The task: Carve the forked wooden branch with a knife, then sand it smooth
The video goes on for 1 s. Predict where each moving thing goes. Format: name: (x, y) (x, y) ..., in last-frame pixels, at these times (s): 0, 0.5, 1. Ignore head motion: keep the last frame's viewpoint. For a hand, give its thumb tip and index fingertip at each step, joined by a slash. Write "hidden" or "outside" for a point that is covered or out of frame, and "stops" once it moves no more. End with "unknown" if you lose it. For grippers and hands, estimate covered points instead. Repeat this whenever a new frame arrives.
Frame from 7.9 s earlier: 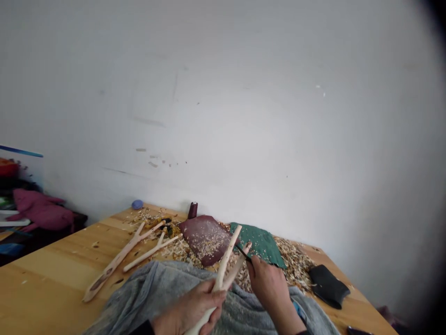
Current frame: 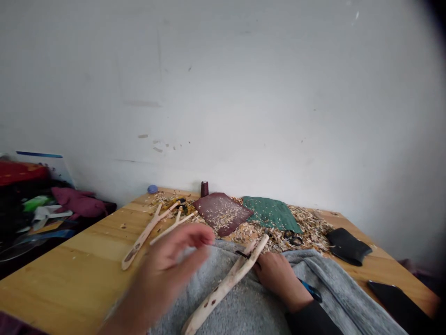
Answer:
pale forked wooden branch: (227, 284) (234, 257) (226, 265)
small dark carving knife: (249, 260) (261, 240) (262, 241)
left hand: (217, 264)/(216, 251) (241, 270)/(241, 263) (242, 264)/(235, 269)
right hand: (256, 262)/(253, 263) (260, 246)/(262, 251) (262, 247)/(265, 253)

